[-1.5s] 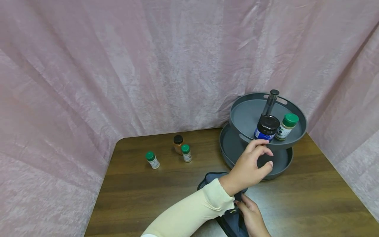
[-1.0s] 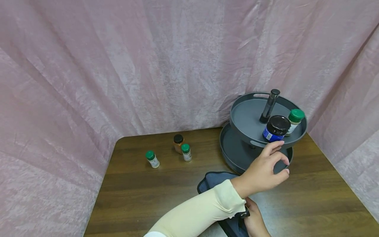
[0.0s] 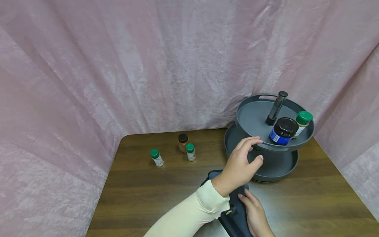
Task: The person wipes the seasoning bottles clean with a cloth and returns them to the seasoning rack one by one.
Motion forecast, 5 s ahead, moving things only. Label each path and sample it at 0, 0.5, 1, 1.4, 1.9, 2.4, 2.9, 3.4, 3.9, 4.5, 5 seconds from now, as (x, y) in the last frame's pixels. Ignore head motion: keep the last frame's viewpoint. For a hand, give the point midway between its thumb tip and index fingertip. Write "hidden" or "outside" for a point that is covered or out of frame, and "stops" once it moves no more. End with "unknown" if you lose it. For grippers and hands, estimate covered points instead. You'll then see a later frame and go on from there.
dark gray cloth: (236, 212) (228, 200) (226, 200) (226, 200) (227, 200) (236, 193) (234, 186) (228, 181) (219, 166) (214, 163) (222, 207)
green-capped seasoning bottle: (191, 152) (191, 152) (191, 152) (191, 152) (192, 151) (196, 158) (201, 167) (208, 175) stops
left hand: (259, 148) (217, 138) (201, 144) (195, 145) (193, 146) (196, 153) (203, 164) (210, 172) stops
right hand: (235, 188) (235, 186) (236, 186) (236, 186) (236, 186) (246, 176) (243, 168) (225, 169) (212, 179) (203, 178) (207, 169)

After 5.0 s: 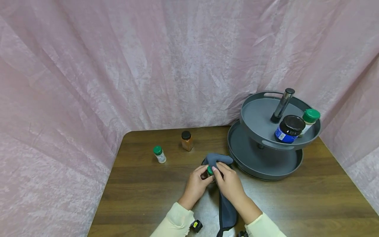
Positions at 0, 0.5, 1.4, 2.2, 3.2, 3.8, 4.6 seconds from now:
dark gray cloth: (225, 204) (224, 194) (220, 194) (219, 200) (217, 196) (217, 200) (215, 194)
green-capped seasoning bottle: (210, 172) (210, 172) (210, 172) (202, 172) (207, 175) (199, 174) (205, 175)
left hand: (212, 171) (212, 170) (211, 170) (203, 169) (206, 174) (199, 173) (207, 173)
right hand: (211, 167) (217, 175) (213, 165) (209, 177) (211, 169) (207, 178) (210, 170)

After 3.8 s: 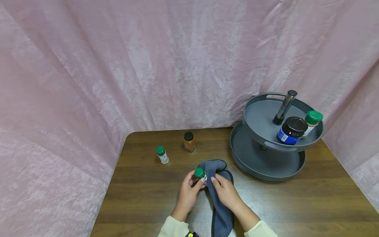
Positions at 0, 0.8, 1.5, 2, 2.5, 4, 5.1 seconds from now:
left hand: (201, 174) (209, 174) stops
right hand: (209, 178) (212, 171) (211, 177) (214, 172) stops

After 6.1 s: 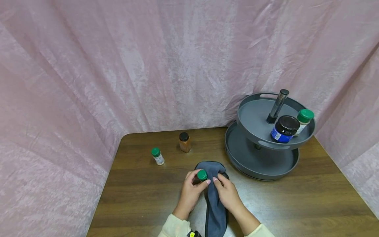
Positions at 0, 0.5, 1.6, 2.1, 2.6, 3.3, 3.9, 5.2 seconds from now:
green-capped seasoning bottle: (202, 176) (204, 176) (202, 177) (203, 176) (202, 177) (203, 175) (203, 171) (201, 168)
left hand: (205, 175) (204, 175) (204, 174) (205, 175) (203, 175) (200, 171) (195, 167) (193, 164)
right hand: (211, 178) (210, 174) (211, 177) (211, 175) (210, 177) (216, 170) (214, 170) (213, 179)

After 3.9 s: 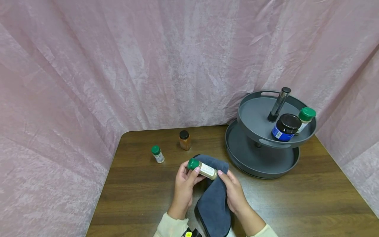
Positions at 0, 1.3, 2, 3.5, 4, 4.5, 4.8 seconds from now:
dark gray cloth: (215, 197) (217, 198) (220, 197) (220, 198) (220, 198) (223, 199) (227, 200)
green-capped seasoning bottle: (203, 169) (201, 167) (201, 168) (200, 167) (202, 166) (205, 164) (209, 160)
left hand: (196, 165) (194, 163) (194, 165) (194, 163) (195, 162) (199, 159) (203, 156)
right hand: (214, 169) (214, 178) (217, 176) (215, 178) (216, 178) (220, 177) (225, 178)

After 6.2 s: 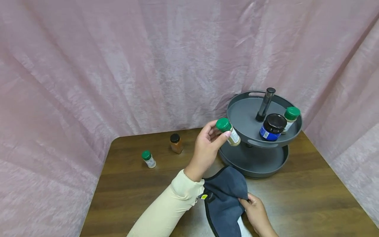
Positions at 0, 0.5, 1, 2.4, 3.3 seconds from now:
green-capped seasoning bottle: (229, 132) (239, 121) (248, 118) (251, 120) (251, 120)
left hand: (225, 128) (236, 117) (247, 114) (250, 114) (245, 116)

